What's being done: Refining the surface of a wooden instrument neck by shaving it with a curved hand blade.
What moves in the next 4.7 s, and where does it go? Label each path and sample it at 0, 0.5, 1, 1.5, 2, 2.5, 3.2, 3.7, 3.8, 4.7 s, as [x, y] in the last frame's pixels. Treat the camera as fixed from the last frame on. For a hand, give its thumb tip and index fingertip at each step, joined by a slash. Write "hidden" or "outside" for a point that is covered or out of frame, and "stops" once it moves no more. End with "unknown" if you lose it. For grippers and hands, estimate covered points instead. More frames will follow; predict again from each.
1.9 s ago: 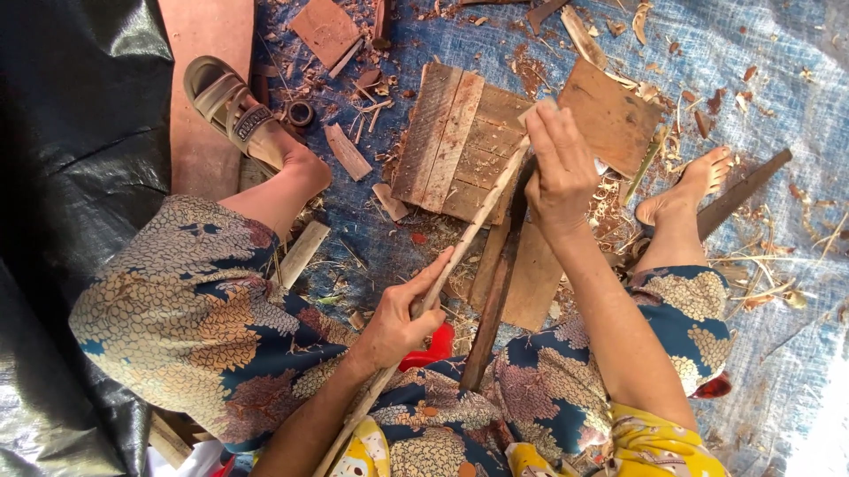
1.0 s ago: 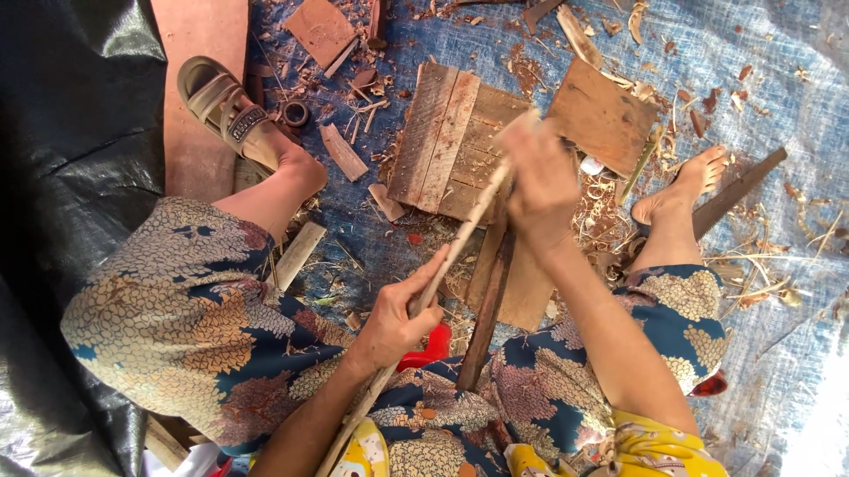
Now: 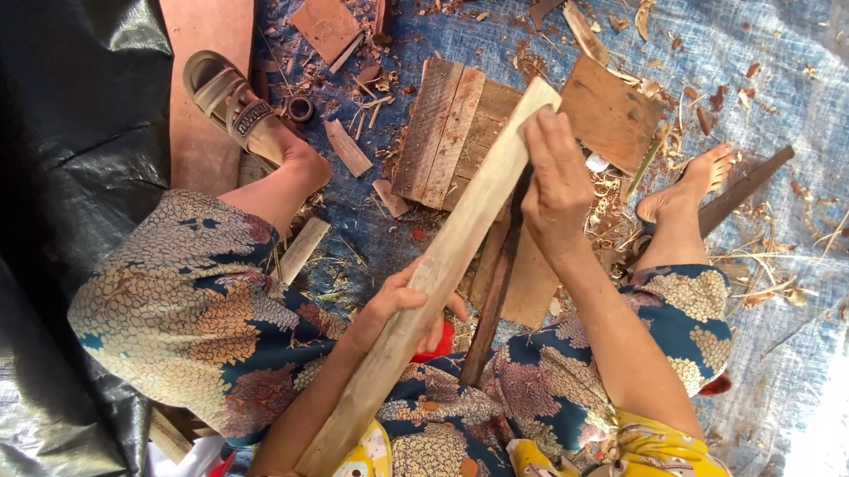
long pale wooden instrument neck: [428, 285] [422, 284] [434, 294] [426, 292] [420, 290] [417, 293] [417, 271] [419, 267] [413, 262] [405, 281]
small piece of sandpaper: [535, 121] [512, 135] [572, 102] [536, 120] [525, 121] [522, 114] [508, 127] [513, 118] [465, 161] [489, 126]
left hand: [420, 299]/[454, 250] [415, 293]/[446, 252] [431, 315]/[462, 258] [424, 307]/[451, 253] [421, 300]/[446, 249] [416, 301]/[442, 253] [407, 293]/[436, 266] [404, 290]/[434, 261] [398, 282]/[426, 258] [400, 291]/[425, 243]
right hand: [545, 152]/[526, 120] [523, 159]/[500, 131] [576, 116]/[567, 89] [542, 147]/[529, 115] [526, 142]/[518, 116] [528, 142]/[514, 113] [498, 142]/[498, 123] [519, 150]/[506, 120] [468, 185]/[456, 166] [496, 148]/[478, 121]

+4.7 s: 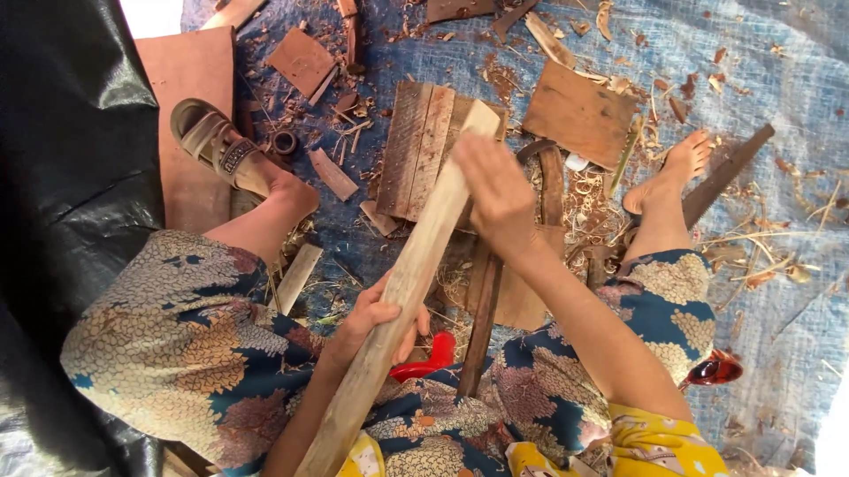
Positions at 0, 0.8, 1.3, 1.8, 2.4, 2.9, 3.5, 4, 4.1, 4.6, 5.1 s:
small piece of sandpaper: [464, 144] [460, 153] [506, 117] [501, 125] [469, 148] [468, 149] [455, 161] [446, 170] [435, 191] [426, 213] [436, 181]
left hand: [395, 310]/[416, 261] [401, 307]/[421, 257] [393, 300]/[421, 257] [393, 296]/[424, 257] [395, 298]/[427, 262] [395, 299]/[426, 260] [395, 293]/[426, 256] [375, 275]/[420, 255] [371, 271]/[417, 254] [374, 274]/[416, 255] [379, 277]/[423, 265]
right hand: [474, 164]/[453, 141] [468, 175]/[453, 151] [527, 144]/[501, 106] [521, 156]/[497, 119] [484, 167]/[460, 146] [487, 164]/[461, 146] [468, 178]/[447, 160] [461, 187]/[437, 172] [448, 205]/[424, 193] [438, 228]/[414, 215] [449, 200]/[427, 184]

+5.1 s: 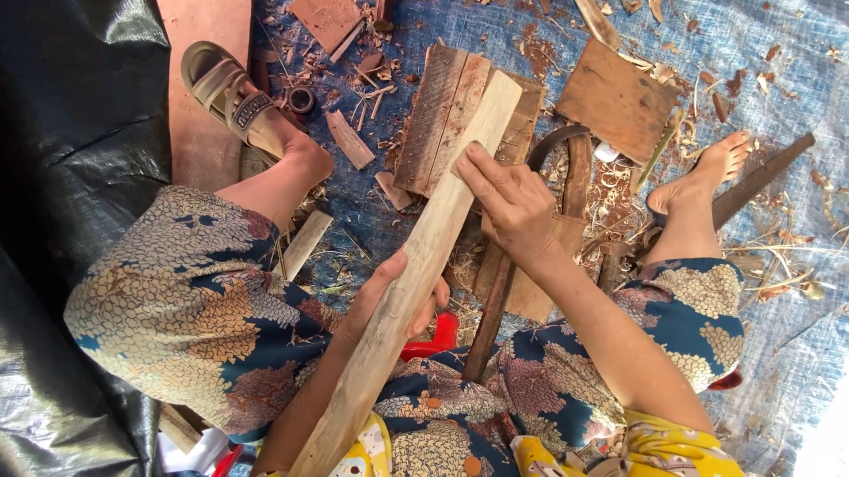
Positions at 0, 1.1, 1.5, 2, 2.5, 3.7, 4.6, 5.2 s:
small piece of sandpaper: [467, 159] [457, 182] [467, 173] [483, 157] [467, 179] [472, 160] [489, 139] [437, 210]
left hand: [395, 256]/[442, 247] [403, 264]/[433, 237] [403, 264]/[435, 237] [406, 267]/[441, 245] [404, 264]/[440, 245] [393, 264]/[430, 253] [409, 276]/[435, 241] [410, 276]/[433, 233]
right hand: [479, 181]/[457, 161] [472, 203]/[444, 185] [480, 194]/[455, 173] [501, 174]/[478, 148] [490, 187]/[460, 172] [479, 158]/[466, 145] [501, 160]/[476, 134] [455, 238]/[424, 211]

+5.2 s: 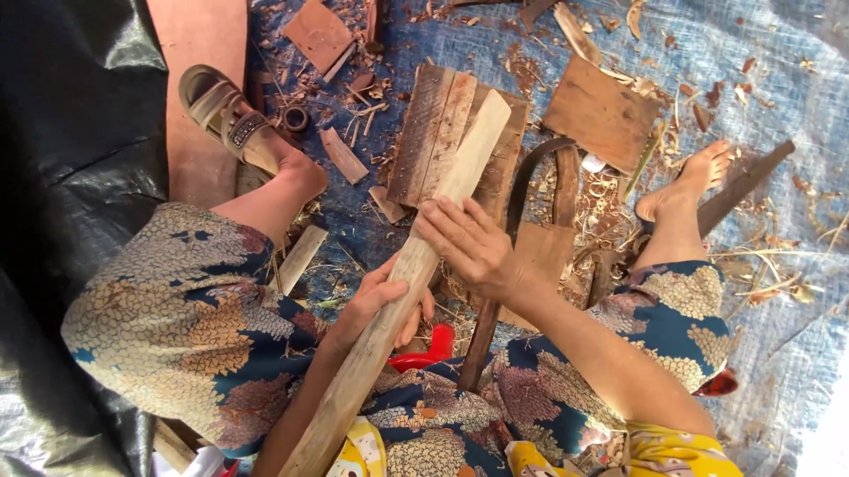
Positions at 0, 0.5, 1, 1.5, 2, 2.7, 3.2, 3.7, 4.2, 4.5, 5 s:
long pale wooden instrument neck: [402, 289] [406, 289] [407, 295] [404, 293] [404, 289] [412, 289] [419, 295] [418, 294] [409, 290] [403, 289] [403, 287]
small piece of sandpaper: [426, 220] [551, 112] [530, 110] [493, 141] [463, 176] [556, 101] [517, 117] [534, 113] [513, 124] [490, 142] [499, 131]
left hand: [402, 285]/[423, 242] [406, 293]/[430, 247] [402, 295]/[430, 251] [406, 296]/[436, 258] [405, 300]/[433, 258] [418, 299]/[431, 244] [427, 310]/[436, 249] [420, 303]/[445, 250] [397, 286]/[426, 248] [398, 293]/[433, 270] [394, 288]/[432, 278]
right hand: [444, 247]/[414, 221] [569, 137]/[552, 98] [538, 136]/[522, 104] [506, 166]/[489, 140] [474, 198]/[452, 172] [570, 138]/[558, 87] [523, 144]/[512, 113] [543, 142]/[525, 108] [521, 152]/[500, 125] [513, 165]/[485, 136] [511, 157]/[494, 127]

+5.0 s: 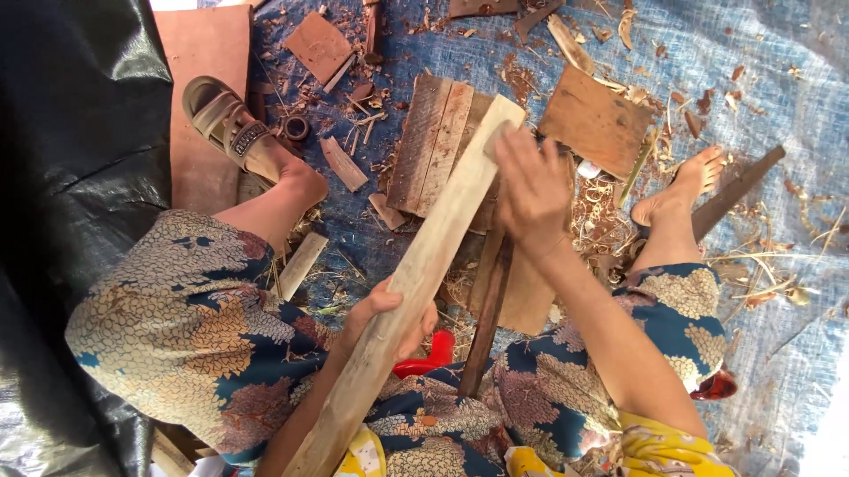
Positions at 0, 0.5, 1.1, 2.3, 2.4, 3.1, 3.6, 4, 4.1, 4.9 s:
small piece of sandpaper: [500, 140] [576, 101] [499, 135] [526, 118] [508, 132] [502, 134] [472, 153] [502, 127] [504, 126] [483, 150]
left hand: [397, 294]/[434, 285] [413, 302]/[446, 289] [408, 301]/[436, 265] [423, 307]/[440, 253] [423, 308]/[438, 252] [427, 311]/[434, 252] [425, 309]/[430, 249] [431, 311]/[435, 253] [432, 310]/[437, 252] [427, 307]/[430, 248]
right hand: [512, 166]/[495, 137] [588, 129]/[577, 94] [505, 165]/[492, 134] [541, 144]/[521, 112] [516, 157]/[497, 134] [498, 159]/[491, 131] [479, 166]/[466, 145] [503, 152]/[492, 129] [511, 152]/[500, 125] [486, 174]/[474, 148]

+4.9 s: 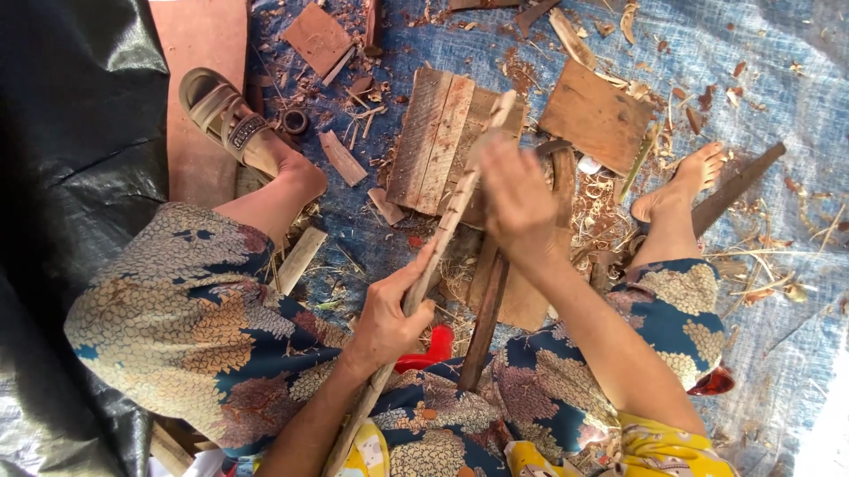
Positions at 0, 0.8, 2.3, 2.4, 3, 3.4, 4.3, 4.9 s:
long pale wooden instrument neck: [419, 288] [421, 280] [424, 271] [422, 271] [417, 275] [416, 278] stops
small piece of sandpaper: [488, 146] hidden [503, 137] [479, 168] [503, 134] [504, 134] [468, 164] [493, 137]
left hand: [430, 304]/[433, 244] [425, 298]/[437, 241] [416, 298]/[442, 281] [415, 296]/[441, 280] [410, 297]/[434, 290] [406, 297]/[435, 292] [408, 302]/[432, 285] [413, 304]/[438, 285]
right hand: [491, 170]/[479, 143] [570, 138]/[566, 107] [511, 159]/[496, 134] [491, 180]/[472, 162] [518, 158]/[493, 133] [514, 158]/[497, 132] [485, 183]/[461, 161] [513, 161]/[487, 132]

